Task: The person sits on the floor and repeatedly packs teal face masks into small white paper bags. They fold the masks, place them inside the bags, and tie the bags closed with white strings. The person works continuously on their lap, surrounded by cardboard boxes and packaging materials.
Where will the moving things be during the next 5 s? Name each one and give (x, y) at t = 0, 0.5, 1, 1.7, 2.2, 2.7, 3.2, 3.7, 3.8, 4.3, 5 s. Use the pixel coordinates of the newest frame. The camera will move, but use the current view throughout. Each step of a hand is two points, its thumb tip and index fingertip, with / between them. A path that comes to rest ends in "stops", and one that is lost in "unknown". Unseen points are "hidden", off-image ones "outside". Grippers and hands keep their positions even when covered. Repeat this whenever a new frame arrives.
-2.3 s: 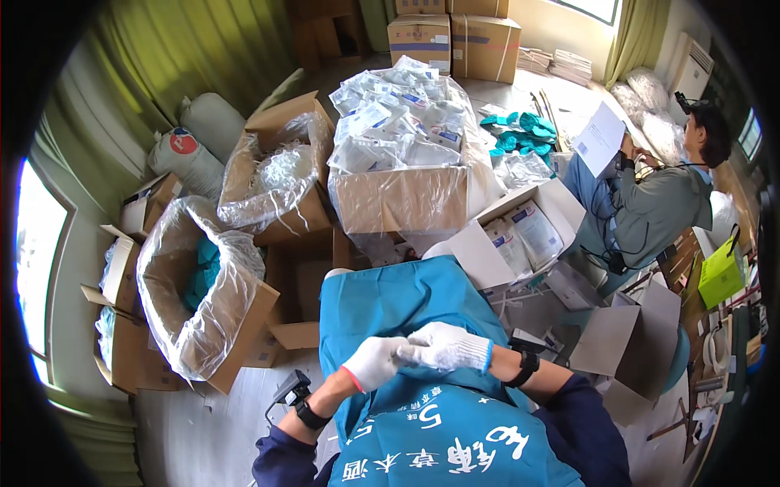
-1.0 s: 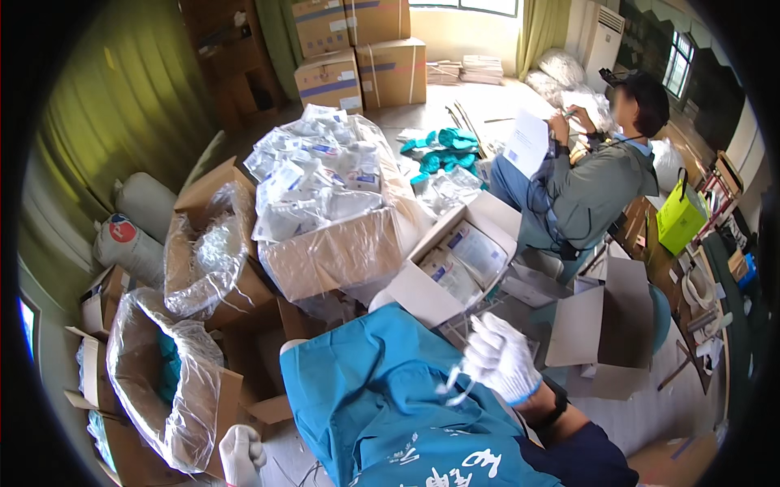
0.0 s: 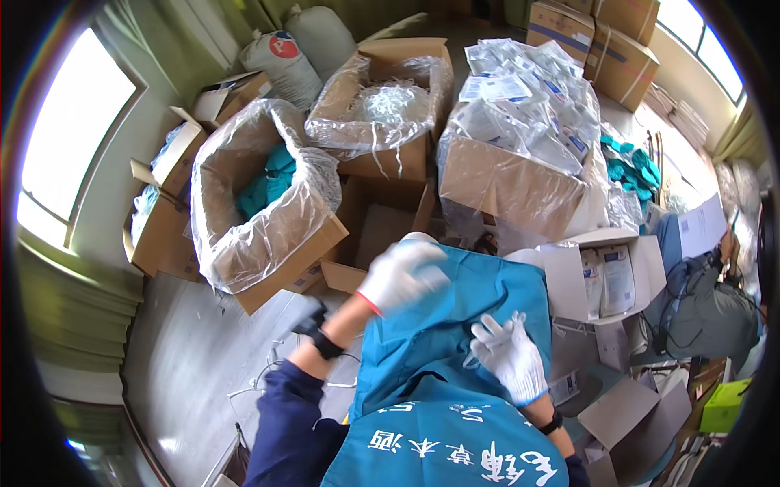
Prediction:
bunch of white elastic straps: (475, 353) (457, 285) (412, 97) hidden hidden hidden hidden hidden hidden hidden hidden
white printed mask bag: (615, 280) (615, 280) (615, 280) (617, 274) (624, 272) (504, 344) (483, 339) (481, 333) (481, 332) (474, 314) (483, 348)
left hand: (436, 284)/(437, 259) (447, 268)/(453, 271) (406, 108)/(388, 95) (438, 258)/(435, 253) (440, 257)/(438, 248) (503, 308)/(506, 299) (500, 317)/(495, 312) (509, 334)/(501, 334) (508, 339)/(500, 337) (533, 365)/(537, 362) (505, 322)/(499, 314)
right hand: (521, 318)/(509, 327) (505, 304)/(481, 298) (534, 322)/(519, 323) (589, 268)/(586, 259) (646, 259)/(650, 255) (546, 325)/(549, 322) (521, 326)/(528, 319) (520, 327)/(523, 326) (519, 323)/(521, 326) (499, 328)/(504, 316) (517, 314)/(520, 306)

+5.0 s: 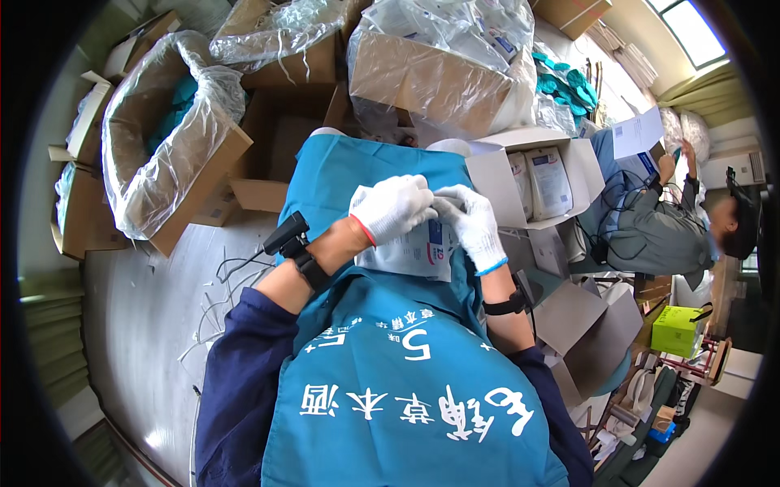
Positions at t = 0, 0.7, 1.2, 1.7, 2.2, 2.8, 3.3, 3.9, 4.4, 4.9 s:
white printed mask bag: (408, 243) (385, 245) (378, 201) (461, 193) (458, 194) (454, 195) (460, 182) (479, 37) (460, 34) (460, 34)
stack of teal face masks: hidden hidden (373, 166) (400, 227) (391, 217) (382, 215) (292, 181) (356, 229) (363, 222) (372, 235)
left hand: (429, 211)/(421, 203) (403, 229)/(407, 225) (324, 177)/(322, 186) (342, 165)/(361, 168) (408, 264)/(407, 199) (367, 234)/(386, 201) (263, 172)/(254, 141) (341, 216)/(348, 213) (349, 212)/(353, 203) (357, 227)/(360, 217)
right hand: (442, 203)/(445, 195) (395, 196)/(402, 195) (424, 186)/(407, 178) (432, 210)/(425, 194) (426, 225)/(428, 212) (418, 223)/(420, 211) (464, 204)/(469, 195) (493, 56)/(479, 60) (423, 168)/(389, 175) (398, 223)/(385, 222)

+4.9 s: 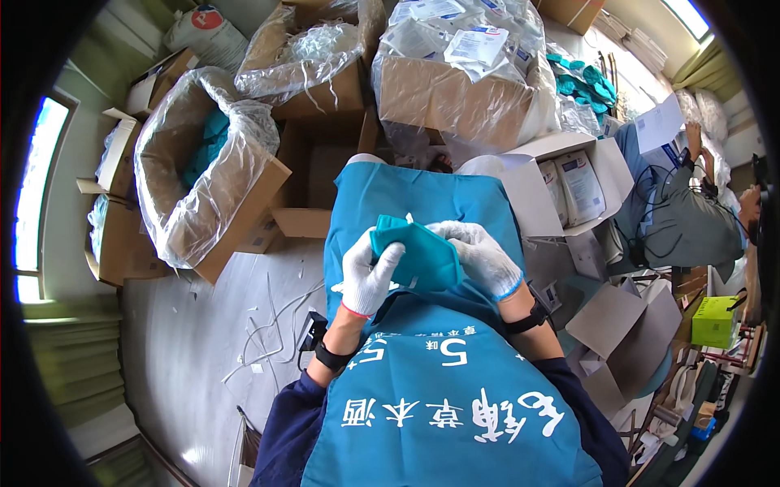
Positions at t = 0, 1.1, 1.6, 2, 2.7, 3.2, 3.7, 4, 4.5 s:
stack of teal face masks: (417, 254) (444, 230) (430, 197) (424, 214) (407, 220) (396, 211) (399, 183) (439, 248) (420, 204)
bunch of white elastic straps: hidden hidden hidden hidden hidden hidden hidden (483, 166) (504, 166)
left hand: (403, 248)/(405, 239) (431, 228)/(431, 219) (413, 203)/(386, 169) (408, 208)/(388, 171) (380, 204)/(377, 199) (362, 197)/(369, 188) (417, 183)/(416, 176) (457, 253)/(457, 249) (402, 185)/(412, 185)
right hand: (441, 242)/(429, 241) (495, 202)/(481, 203) (446, 224)/(441, 211) (441, 235)/(431, 219) (429, 243)/(423, 227) (421, 252)/(417, 275) (430, 172)/(432, 164) (521, 110)/(504, 120) (465, 189)/(448, 195)

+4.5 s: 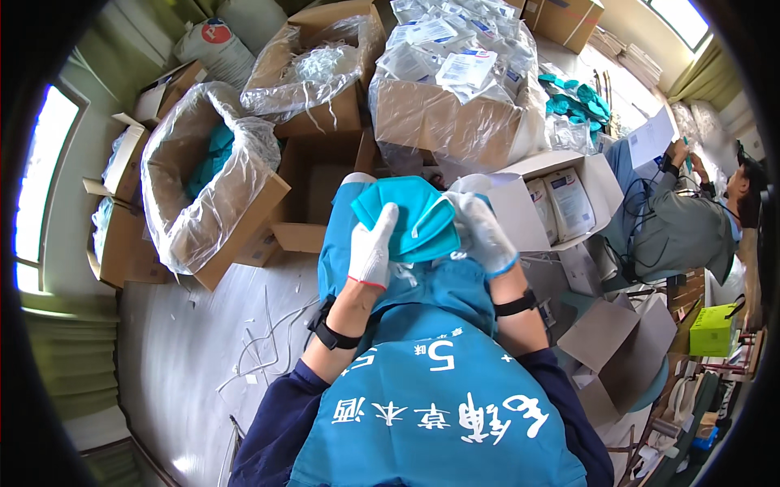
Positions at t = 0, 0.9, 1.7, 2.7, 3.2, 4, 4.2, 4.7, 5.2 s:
stack of teal face masks: (407, 219) (367, 268) (393, 204) (416, 277) (238, 179) hidden hidden hidden hidden
bunch of white elastic straps: (492, 184) (531, 185) (440, 194) (452, 206) (425, 226) (461, 199) (468, 206) (412, 268) (384, 351)
left hand: (390, 201)/(401, 201) (375, 270)/(379, 245) (365, 187)/(370, 180) (410, 281)/(411, 282) (224, 191)/(227, 190) (441, 238)/(445, 233) (432, 230)/(438, 250) (415, 286)/(399, 296) (350, 364)/(330, 357)
right hand: (449, 205)/(434, 210) (551, 149)/(539, 154) (423, 195)/(416, 196) (442, 202)/(434, 206) (422, 210)/(417, 218) (469, 188)/(450, 191) (493, 183)/(477, 182) (407, 277)/(413, 288) (383, 361)/(401, 368)

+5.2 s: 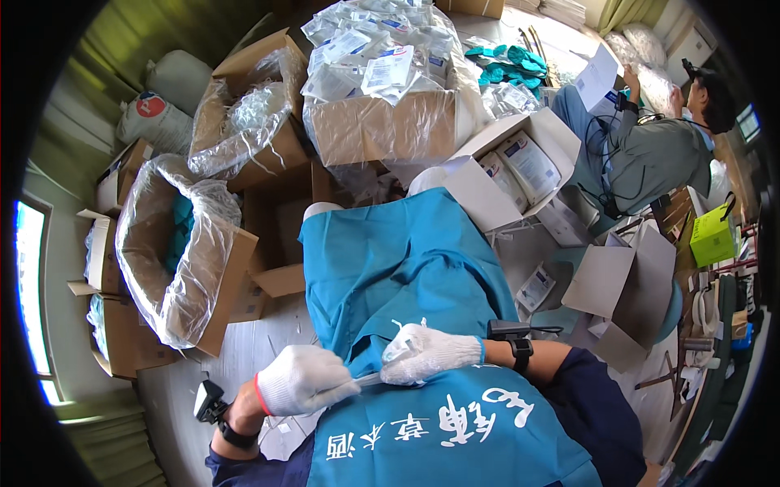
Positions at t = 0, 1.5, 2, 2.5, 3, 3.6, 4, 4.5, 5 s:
bunch of white elastic straps: (384, 369) (461, 228) (457, 206) (446, 202) (440, 211) (422, 219) (407, 235) (419, 247) (421, 246)
left hand: (355, 390)/(336, 389) (425, 230)/(454, 267) (418, 252)/(428, 279) (415, 260)/(426, 284) (415, 254)/(428, 267) (383, 226)/(406, 232) (407, 232)/(417, 244) (410, 253)/(414, 259) (398, 253)/(405, 282)
right hand: (386, 378)/(406, 380) (480, 169)/(492, 195) (478, 178)/(472, 188) (497, 173)/(439, 170) (448, 214)/(435, 185) (433, 218)/(422, 217) (419, 240)/(413, 234) (420, 240)/(417, 238) (419, 238)/(412, 240)

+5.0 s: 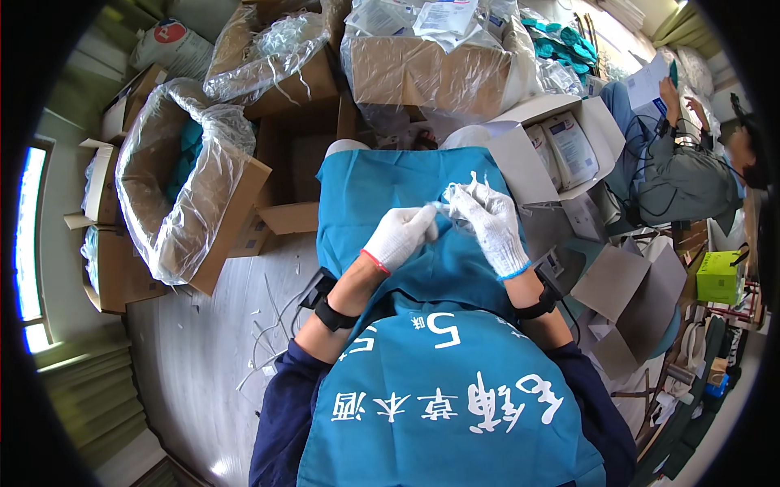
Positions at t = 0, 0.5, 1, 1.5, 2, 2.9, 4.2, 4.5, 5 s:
bunch of white elastic straps: (458, 205) (437, 208) (441, 226) (456, 216) (431, 235) (429, 229) (437, 279) (427, 279) (448, 230)
left hand: (431, 207)/(432, 240) (437, 210)/(438, 234) (427, 228)/(425, 235) (432, 244)/(438, 254) (419, 227)/(435, 231) (406, 253)/(422, 255) (405, 305)/(403, 320) (371, 330)/(366, 337) (269, 140)/(283, 148)
right hand: (459, 196)/(450, 197) (447, 213)/(449, 210) (450, 228)/(449, 227) (513, 167)/(506, 161) (433, 248)/(418, 220) (449, 223)/(449, 219) (432, 277)/(447, 288) (431, 281)/(439, 285) (483, 183)/(490, 208)

